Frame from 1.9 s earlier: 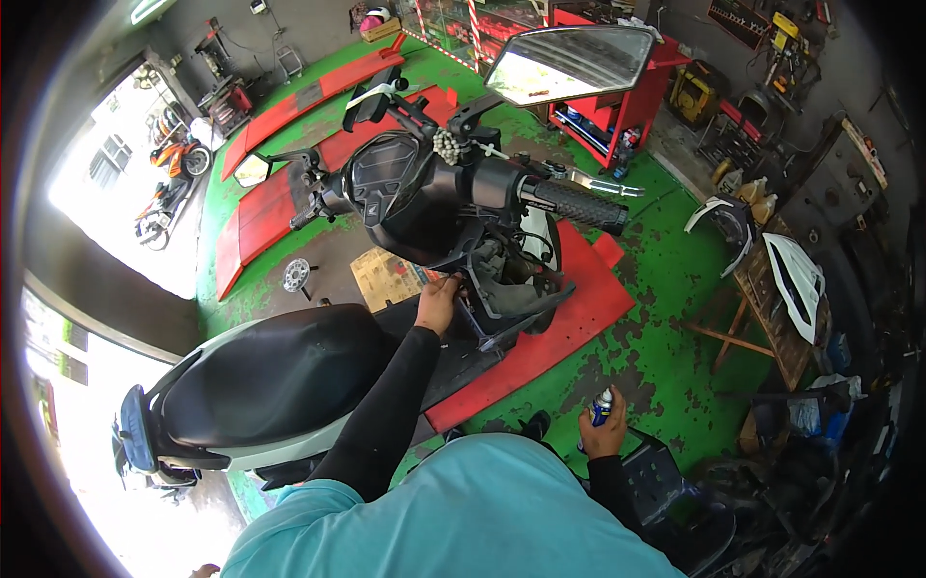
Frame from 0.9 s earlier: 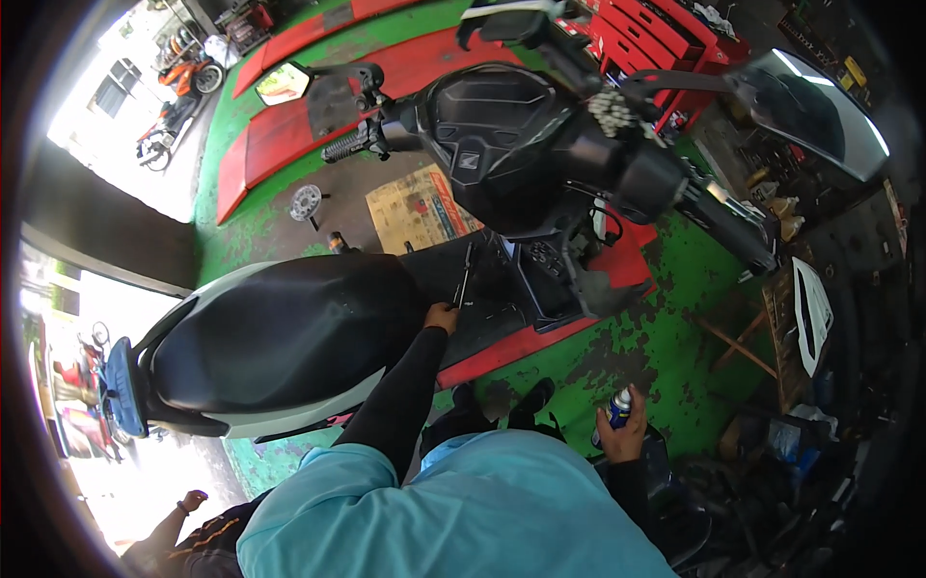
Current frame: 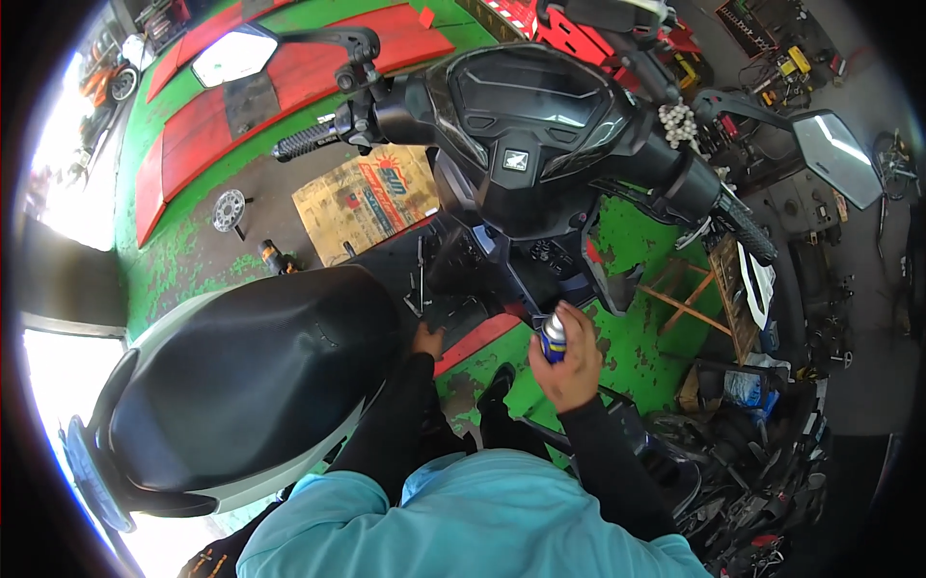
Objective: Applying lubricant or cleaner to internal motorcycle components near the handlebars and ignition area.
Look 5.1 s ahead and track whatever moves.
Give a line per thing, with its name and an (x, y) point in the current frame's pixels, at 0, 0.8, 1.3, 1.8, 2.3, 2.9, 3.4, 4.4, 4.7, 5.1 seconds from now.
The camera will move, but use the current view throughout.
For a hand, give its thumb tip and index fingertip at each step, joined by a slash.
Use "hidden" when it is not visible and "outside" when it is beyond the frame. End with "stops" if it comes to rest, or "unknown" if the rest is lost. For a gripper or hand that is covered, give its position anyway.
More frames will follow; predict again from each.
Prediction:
blue aerosol spray can: (554, 342) (528, 275) (528, 273) (533, 282) (539, 393) (603, 449) (604, 452) (614, 419) (612, 438) (614, 447)
black-headed key with key ring: (414, 303) (414, 303) (414, 303) (414, 303) (414, 303) (414, 303) (409, 284) (591, 394) (608, 379) (614, 377)
left hand: (446, 329)/(432, 323) (409, 334)/(418, 313) (405, 329)/(417, 310) (407, 333)/(417, 311) (437, 339)/(441, 326) (420, 298)/(411, 296) (412, 292)/(406, 293) (520, 279)/(517, 260) (523, 263)/(520, 250) (523, 256)/(521, 247)
right hand: (543, 338)/(565, 310) (517, 274)/(547, 251) (517, 273)/(547, 250) (518, 282)/(548, 259) (521, 392)/(548, 370) (582, 456)/(613, 428) (586, 461)/(614, 434) (598, 422)/(629, 400) (595, 438)/(628, 423) (595, 449)/(628, 435)

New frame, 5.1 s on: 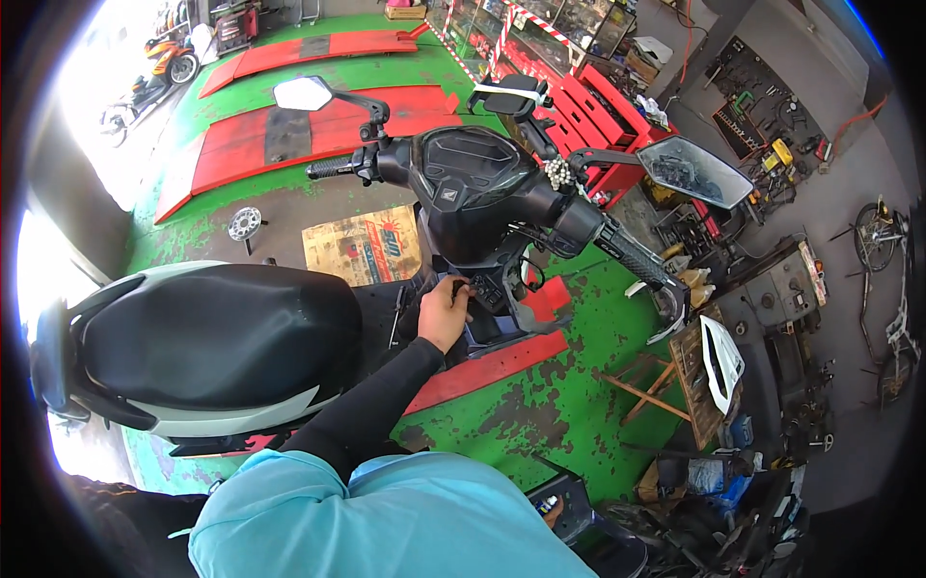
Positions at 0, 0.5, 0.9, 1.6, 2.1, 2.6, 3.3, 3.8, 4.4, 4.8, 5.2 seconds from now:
blue aerosol spray can: (547, 506) (546, 500) (543, 501) (544, 481) (540, 491) (541, 490) (536, 480) (532, 507) stops
black-headed key with key ring: (459, 288) (467, 291) (474, 285) (493, 284) (492, 284) (479, 284) hidden hidden hidden hidden hidden
right hand: (527, 506)/(563, 496) (529, 500)/(563, 491) (527, 501)/(560, 491) (529, 480)/(560, 469) (526, 491)/(555, 482) (526, 491)/(556, 481) (521, 483)/(551, 471) (516, 506)/(549, 498) stops

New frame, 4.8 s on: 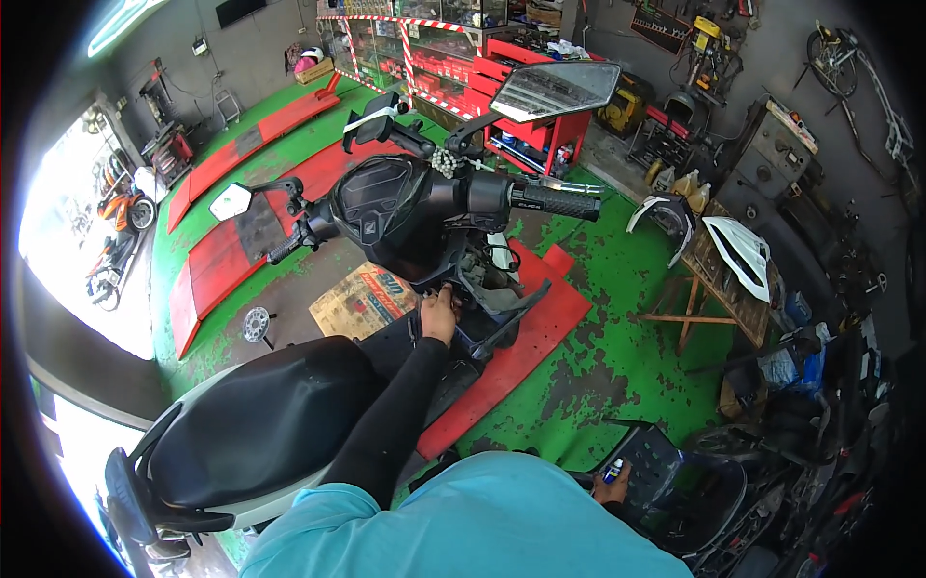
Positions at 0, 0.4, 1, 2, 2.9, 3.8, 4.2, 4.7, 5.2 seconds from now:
right hand: (596, 478)/(624, 460) (594, 481)/(622, 466) (594, 482)/(623, 465) (592, 477)/(621, 459) (592, 479)/(620, 461) (590, 481)/(618, 464) (591, 481)/(621, 463) (594, 483)/(623, 466) (586, 453)/(610, 431)

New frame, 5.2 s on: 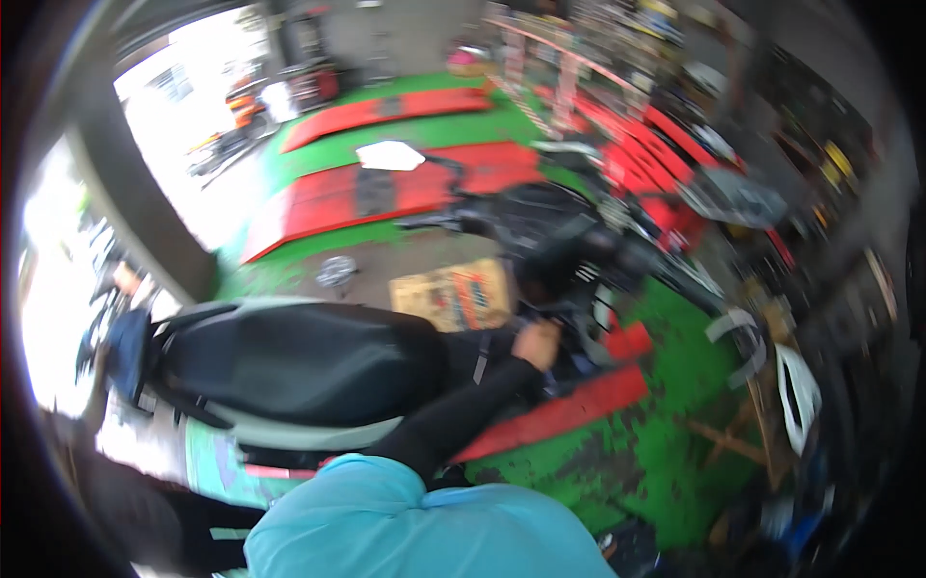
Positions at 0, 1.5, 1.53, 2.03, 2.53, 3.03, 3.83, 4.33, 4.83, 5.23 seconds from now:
blue aerosol spray can: (605, 543) (605, 537) (607, 537) (599, 542) (593, 546) (589, 550) (598, 546) (610, 551) (650, 524) (683, 496)
black-headed key with key ring: hidden hidden hidden hidden hidden hidden hidden hidden (477, 368) (472, 410)
left hand: (554, 328)/(550, 330) (555, 327)/(541, 327) (557, 329)/(543, 327) (548, 321)/(546, 333) (548, 319)/(550, 332) (551, 328)/(539, 325) (546, 324)/(533, 321) (527, 316)/(526, 335) (486, 369)/(488, 379) (479, 410)/(471, 412)
right hand: (587, 520)/(618, 508) (594, 533)/(627, 522) (593, 536)/(626, 526) (583, 543)/(612, 534) (576, 545)/(608, 540) (573, 549)/(605, 545) (582, 546)/(612, 542) (593, 550)/(623, 546) (637, 560)/(668, 544) (666, 504)/(692, 478)

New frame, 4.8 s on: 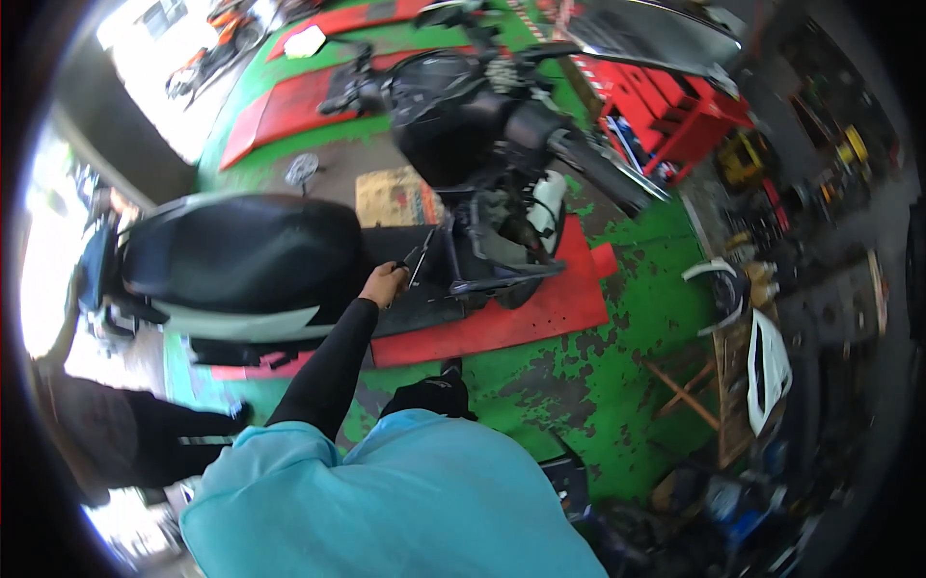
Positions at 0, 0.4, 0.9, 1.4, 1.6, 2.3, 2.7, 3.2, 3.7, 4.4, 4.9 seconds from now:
blue aerosol spray can: (575, 474) (614, 453) (617, 373) (629, 321) (633, 310) (589, 375) (528, 373) (500, 352) (462, 310) (436, 302) (429, 296)
black-headed key with key ring: (399, 266) (410, 314) (401, 307) (405, 294) (405, 294) (404, 306) (403, 311) (404, 294) (426, 283) (425, 275) (421, 273)
left hand: (406, 266)/(408, 278) (416, 315)/(410, 317) (396, 315)/(388, 309) (409, 321)/(407, 322) (404, 328)/(397, 327) (421, 304)/(408, 298) (409, 312)/(404, 306) (394, 300)/(398, 293) (414, 283)/(415, 285) (416, 270)/(415, 273) (411, 268)/(410, 269)
right hand: (556, 512)/(593, 503) (595, 456)/(627, 434) (602, 381)/(623, 354) (617, 325)/(630, 294) (621, 317)/(633, 285) (576, 385)/(587, 354) (517, 386)/(524, 352) (483, 367)/(495, 324) (452, 318)/(456, 276) (430, 312)/(437, 271) (424, 305)/(430, 266)

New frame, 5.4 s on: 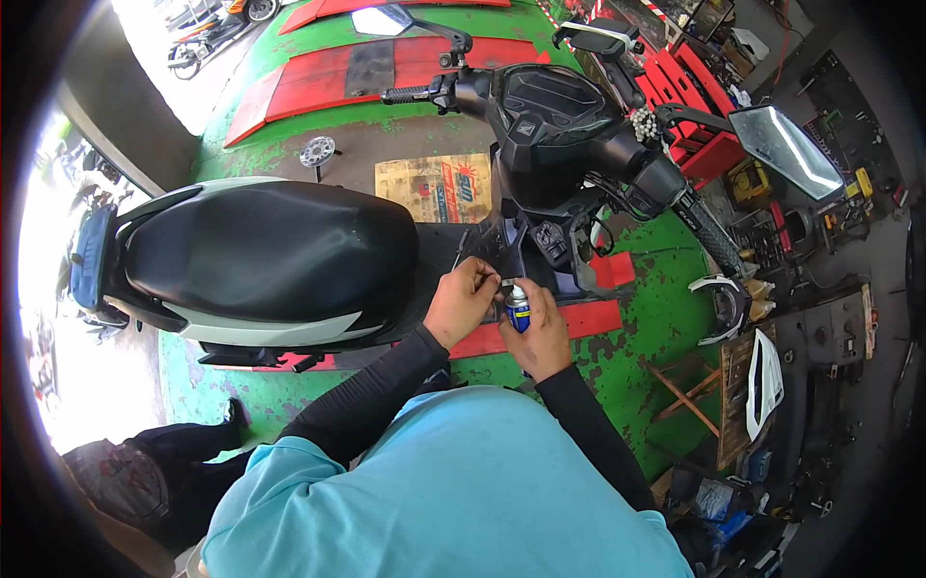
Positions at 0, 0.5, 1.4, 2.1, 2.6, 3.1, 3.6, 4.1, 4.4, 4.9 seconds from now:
blue aerosol spray can: (518, 311) (524, 311) (510, 318) (506, 315) (540, 321) (569, 353) (572, 366) (589, 385) (595, 391) (601, 387)
black-headed key with key ring: (502, 283) (494, 285) (484, 296) (489, 292) (480, 281) (522, 241) (533, 244) (532, 255) (530, 251) (521, 238)
left hand: (496, 279)/(492, 281) (485, 281)/(483, 281) (475, 306)/(478, 291) (474, 305)/(482, 296) (478, 292)/(481, 282) (532, 243)/(522, 240) (536, 240)/(526, 245) (536, 241)/(537, 252) (537, 239)/(531, 252) (533, 240)/(523, 256)
right hand: (509, 321)/(522, 283) (515, 318)/(529, 281) (498, 326)/(510, 285) (497, 325)/(506, 287) (524, 325)/(544, 292) (554, 352)/(581, 325) (557, 369)/(580, 344) (576, 384)/(600, 363) (583, 388)/(610, 369) (589, 387)/(613, 367)

